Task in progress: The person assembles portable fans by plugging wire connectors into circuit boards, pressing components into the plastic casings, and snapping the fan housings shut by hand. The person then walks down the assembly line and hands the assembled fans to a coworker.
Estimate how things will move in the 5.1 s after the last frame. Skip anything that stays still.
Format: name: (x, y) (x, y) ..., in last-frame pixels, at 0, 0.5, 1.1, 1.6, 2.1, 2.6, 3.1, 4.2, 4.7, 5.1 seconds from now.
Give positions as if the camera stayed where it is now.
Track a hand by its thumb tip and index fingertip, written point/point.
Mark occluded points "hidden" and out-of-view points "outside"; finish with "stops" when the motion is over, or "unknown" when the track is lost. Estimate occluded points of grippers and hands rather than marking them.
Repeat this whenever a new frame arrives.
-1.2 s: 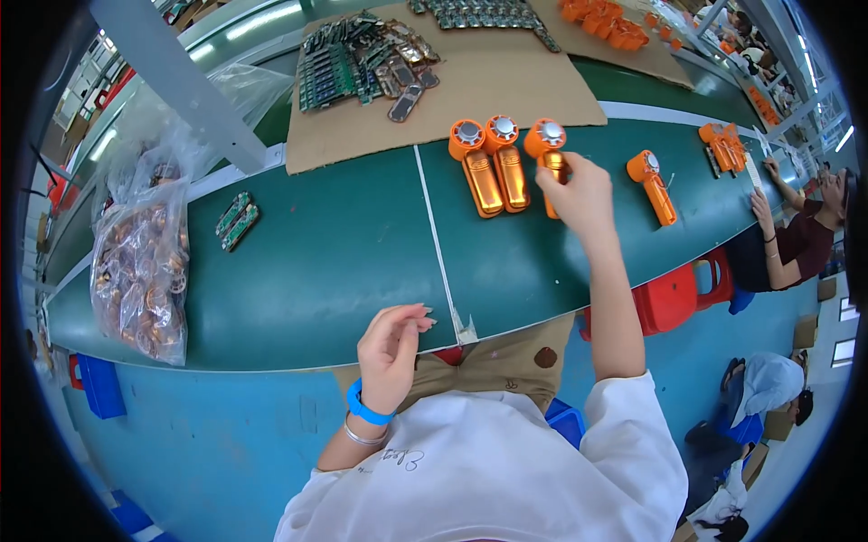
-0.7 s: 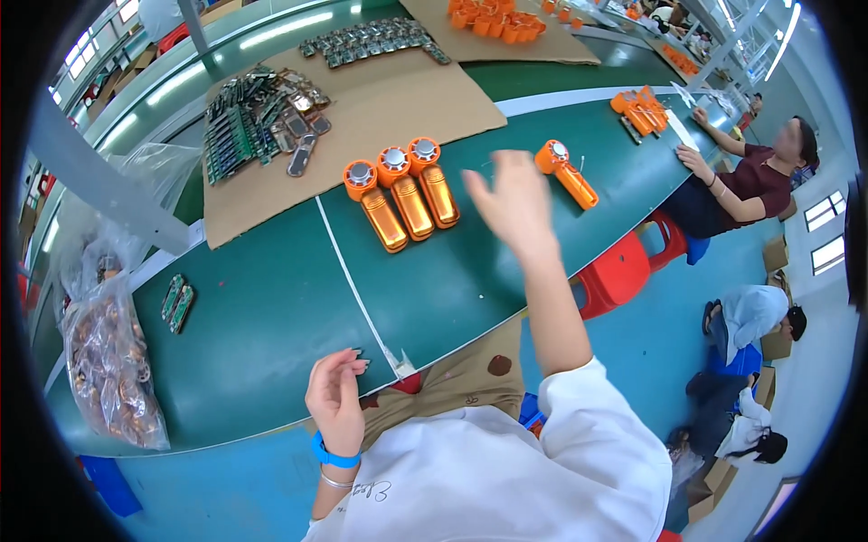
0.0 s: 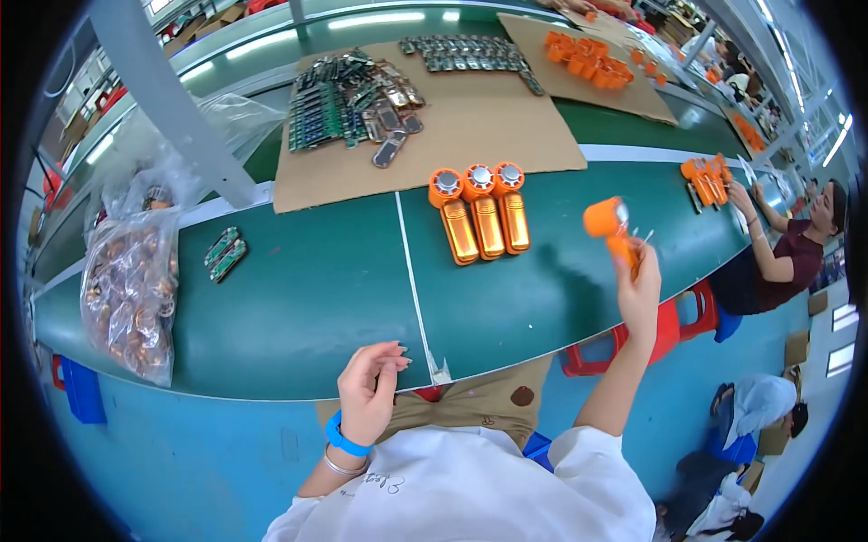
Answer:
orange fan with open handle and loose wires: (614, 233) (522, 291) (522, 291) (522, 291) (484, 315) (462, 320) (466, 325) (275, 355) (101, 419) hidden
green circuit board assembly: (532, 84) (532, 84) (537, 85) (412, 350) (386, 367) (377, 353) (386, 329) hidden hidden hidden
left hand: (388, 362)/(394, 347) (380, 353)/(385, 335) (380, 375)/(389, 358) (401, 376)/(368, 298) (372, 367)/(365, 323) (369, 343)/(372, 312) (382, 332)/(385, 309) (305, 363)/(283, 343) (182, 524)/(179, 524) unknown
right hand: (617, 258)/(627, 245) (558, 323)/(561, 261) (537, 98)/(550, 95) (450, 396)/(450, 338) (496, 344)/(516, 321) (463, 353)/(461, 339) (471, 345)/(472, 330) (297, 382)/(281, 348) (93, 424)/(91, 404) unknown

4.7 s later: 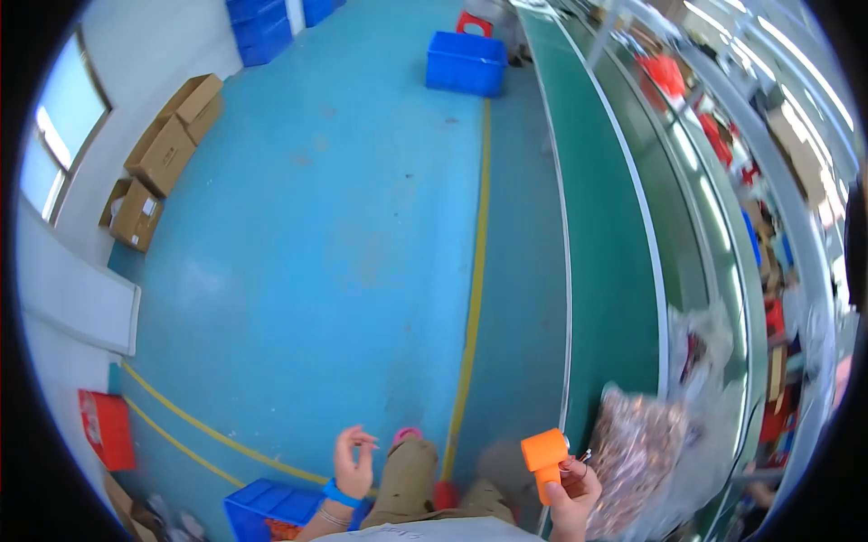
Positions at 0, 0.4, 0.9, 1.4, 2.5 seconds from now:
orange fan with open handle and loose wires: (545, 462) (582, 203) (540, 37) (525, 3) (514, 2)
left hand: (373, 443)/(368, 428) (392, 205)/(394, 188) (376, 75)/(376, 71) (416, 37)/(416, 35) (511, 3)/(512, 1)
right hand: (550, 484)/(567, 461) (590, 213)/(597, 208) (543, 35)/(548, 36) (528, 1)/(529, 3) (515, 2)/(516, 2)

